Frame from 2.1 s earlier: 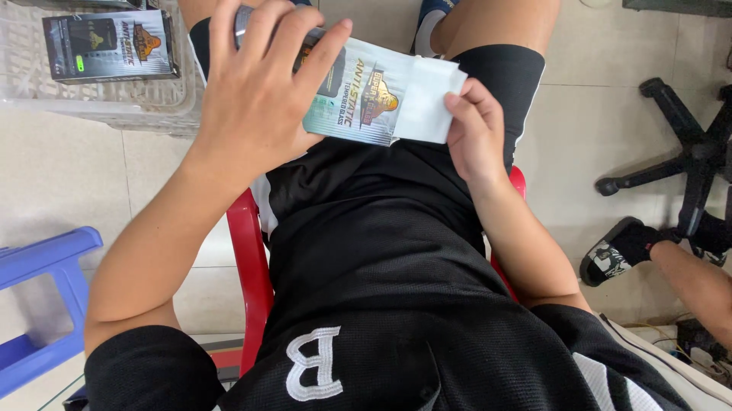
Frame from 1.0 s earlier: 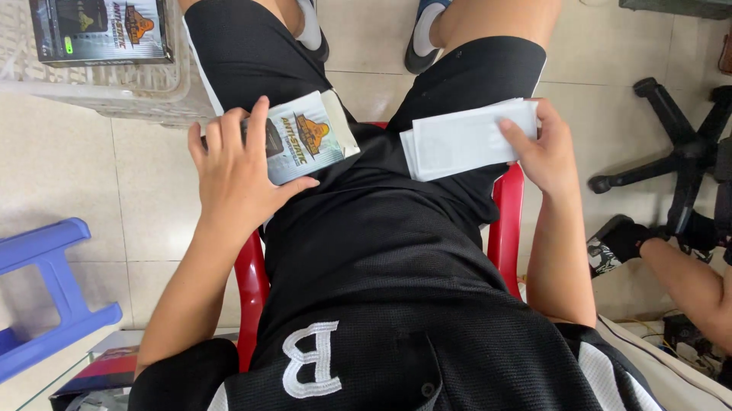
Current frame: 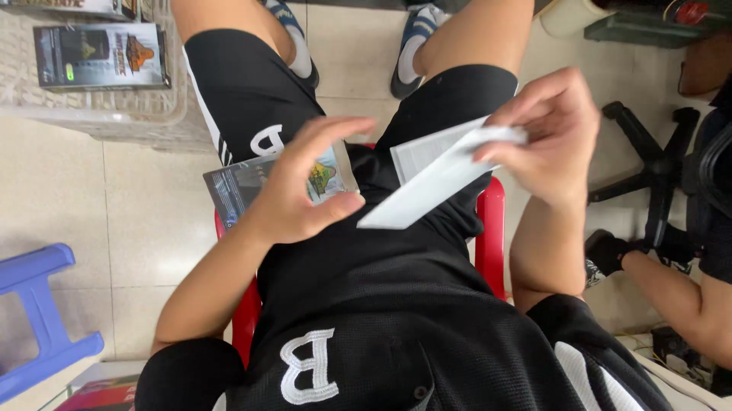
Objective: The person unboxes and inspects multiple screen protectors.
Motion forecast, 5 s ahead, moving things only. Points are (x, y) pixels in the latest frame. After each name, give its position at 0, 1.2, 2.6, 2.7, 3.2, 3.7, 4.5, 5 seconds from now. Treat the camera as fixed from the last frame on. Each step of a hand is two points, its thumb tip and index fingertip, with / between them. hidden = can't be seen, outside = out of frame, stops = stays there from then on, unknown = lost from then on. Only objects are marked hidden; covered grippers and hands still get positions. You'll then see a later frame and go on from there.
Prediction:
white protector sleeve: (437, 180) (414, 193) (419, 215) (424, 221) (422, 213) (417, 207) (354, 191) (313, 164)
screen protector with white-printed black backing: hidden hidden hidden hidden (442, 205) (518, 182) (374, 167) (325, 128)
left hand: (366, 205)/(372, 126) (395, 229)/(431, 193) (424, 261)/(462, 188) (431, 257)/(462, 207) (426, 240)/(465, 188) (422, 225)/(461, 182) (327, 148)/(418, 149) (280, 105)/(350, 87)
right hand: (484, 141)/(523, 106) (443, 190)/(441, 177) (449, 219)/(444, 202) (451, 223)/(446, 206) (464, 212)/(464, 190) (650, 151)/(614, 138) (412, 93)/(405, 93) (331, 256)/(293, 205)

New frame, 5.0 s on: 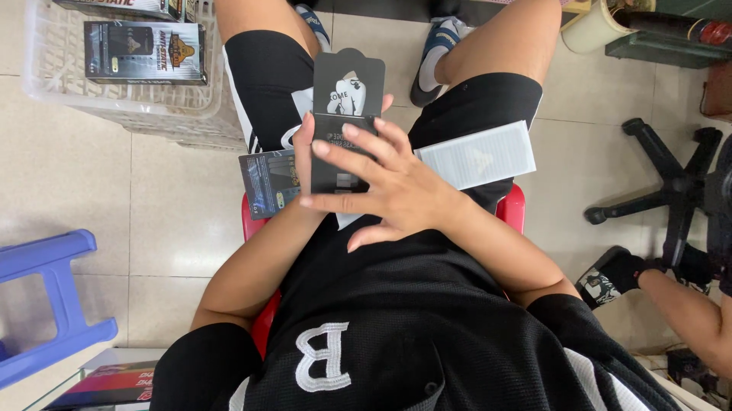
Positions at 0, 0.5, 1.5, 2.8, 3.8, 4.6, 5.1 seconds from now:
white protector sleeve: (332, 166) (354, 218) (359, 225) (418, 197) (408, 191) (408, 193) (401, 195)
screen protector with white-printed black backing: (345, 131) (358, 137) (362, 140) (547, 144) (544, 159) (545, 161) (570, 177)
left hand: (304, 109)/(371, 94) (318, 121)/(371, 112) (325, 116)/(386, 98) (416, 195)/(426, 185) (411, 190)/(410, 178) (395, 182)/(397, 176) (397, 189)/(383, 181)
right hand: (347, 254)/(314, 203) (378, 236)/(327, 170) (432, 238)/(382, 170) (659, 127)/(723, 94) (644, 164)/(726, 139) (658, 162)/(722, 136) (699, 167)/(694, 156)

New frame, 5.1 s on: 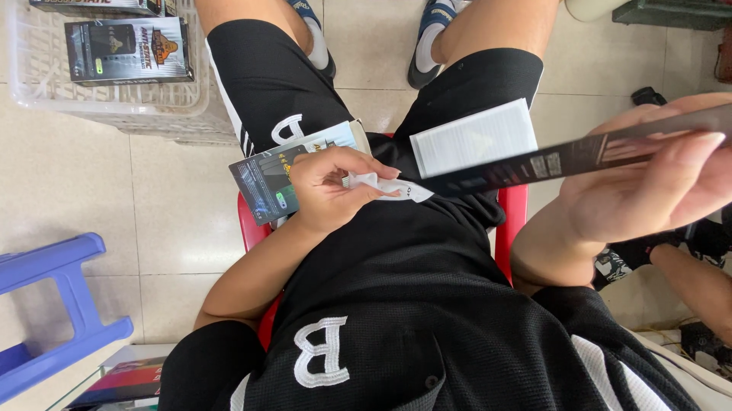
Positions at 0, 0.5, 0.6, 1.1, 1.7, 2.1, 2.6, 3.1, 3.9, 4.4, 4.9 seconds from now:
white protector sleeve: (389, 187) (380, 173) (382, 172) (388, 173) (395, 176) (397, 185) (400, 180) (411, 182) (407, 185) stops
screen protector with white-printed black backing: (566, 159) hidden hidden hidden hidden hidden hidden (550, 168) (513, 146) (513, 161) (492, 163)
left hand: (385, 181)/(369, 174) (373, 165)/(357, 161) (372, 165)/(358, 161) (383, 169)/(366, 162) (406, 186)/(391, 160) (409, 194)/(401, 165) (414, 199)/(404, 185) (410, 200)/(402, 187) (408, 197)/(407, 187) (413, 203)/(415, 196) (409, 192)/(393, 162)
right hand: (704, 141)/(698, 129) (433, 197)/(423, 171) (435, 195)/(426, 170) (438, 194)/(431, 172) (447, 198)/(436, 179) (452, 209)/(424, 189) (453, 206)/(428, 187) (704, 147)/(669, 132) (586, 127)/(646, 95) (577, 144)/(630, 117) (552, 142)/(601, 121)

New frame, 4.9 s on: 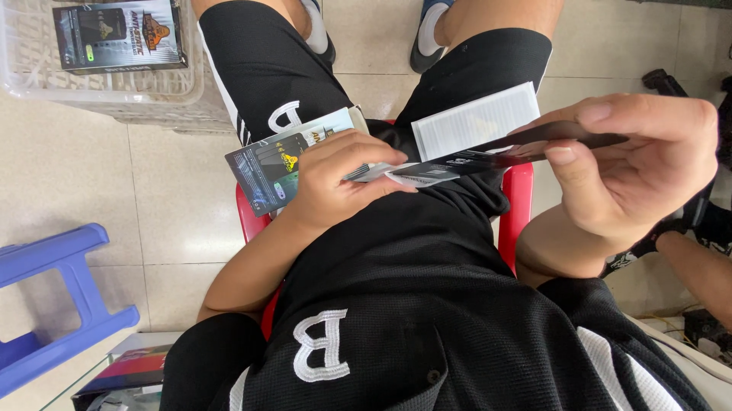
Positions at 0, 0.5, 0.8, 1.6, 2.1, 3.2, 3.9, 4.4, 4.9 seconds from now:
white protector sleeve: (403, 176) (412, 175) (414, 176) (398, 174) (403, 165) (374, 157) (460, 109) (406, 103) (437, 138)
screen protector with white-printed black backing: (498, 154) (495, 163) (503, 181) (478, 161) (409, 147) hidden hidden hidden hidden
left hand: (410, 185)/(393, 153) (400, 178)/(390, 150) (397, 180)/(384, 154) (404, 179)/(394, 160) (384, 161)/(368, 145) (372, 149)/(371, 133) (367, 190)/(360, 129) (347, 192)/(330, 129) (359, 183)/(328, 130)
right hand: (561, 131)/(615, 109) (566, 151)/(623, 130) (584, 186)/(629, 157) (537, 151)/(600, 136) (421, 170)/(430, 129) (395, 163)/(386, 132) (491, 120)/(499, 108) (452, 112)/(465, 81) (490, 149)/(526, 136)

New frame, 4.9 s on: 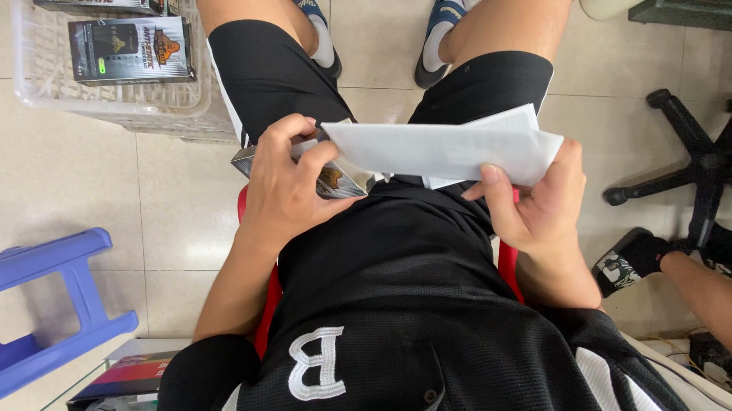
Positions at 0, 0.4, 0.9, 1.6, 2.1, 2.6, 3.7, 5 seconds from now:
anti-static tempered glass box: (307, 171) (307, 170) (308, 166) (313, 166) (306, 166) (324, 190) (300, 187) (299, 186)
white protector sleeve: (440, 151) (427, 175) (438, 182) (381, 183) (347, 191) hidden hidden hidden
white protector sleeve: hidden hidden hidden hidden hidden hidden (489, 143) (408, 208)
left hand: (363, 191)/(334, 141) (355, 202)/(340, 159) (371, 196)/(344, 139) (382, 204)/(346, 164) (372, 189)/(327, 155) (384, 228)/(387, 158) (390, 189)/(368, 119) (414, 253)/(448, 191)
right hand: (492, 163)/(527, 152) (467, 200)/(503, 184) (481, 195)/(513, 164) (360, 231)/(363, 100) (365, 212)/(357, 183) (373, 159)/(364, 143) (535, 135)/(566, 103) (428, 181)/(456, 164)

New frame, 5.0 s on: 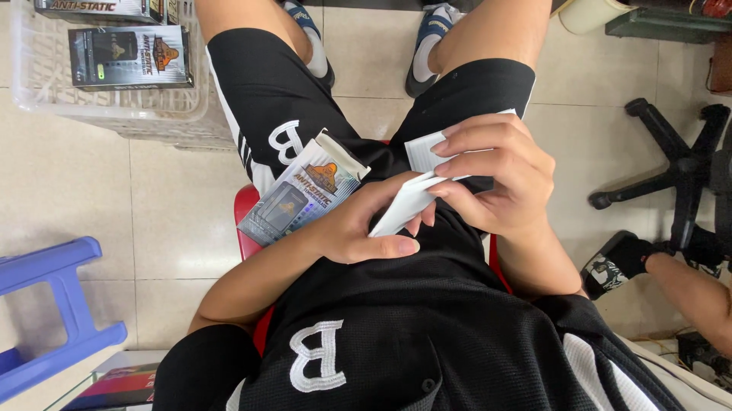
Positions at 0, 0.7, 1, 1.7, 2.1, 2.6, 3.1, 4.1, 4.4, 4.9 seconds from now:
white protector sleeve: (405, 205) (413, 203) (426, 206) (444, 169) (474, 183) (448, 250) stops
screen protector with gold-printed black backing: hidden (434, 184) (455, 192) (586, 126) (544, 130) (465, 173) (430, 201) (354, 121) (368, 127) (397, 141)
left hand: (411, 250)/(442, 191) (408, 243)/(437, 182) (418, 248)/(441, 185) (437, 213)/(437, 143) (452, 229)/(457, 160) (434, 171)/(468, 156) (411, 178)/(478, 165) (300, 81)/(348, 81) (320, 85)/(375, 80) (367, 99)/(426, 115)
right hand: (423, 180)/(449, 163) (449, 194)/(463, 179) (466, 176)/(464, 169) (719, 103)/(682, 107) (663, 98)/(650, 97) (529, 114)/(521, 123) (481, 108)/(478, 107) (374, 284)/(318, 192) (415, 248)/(337, 140) (459, 96)/(395, 19)

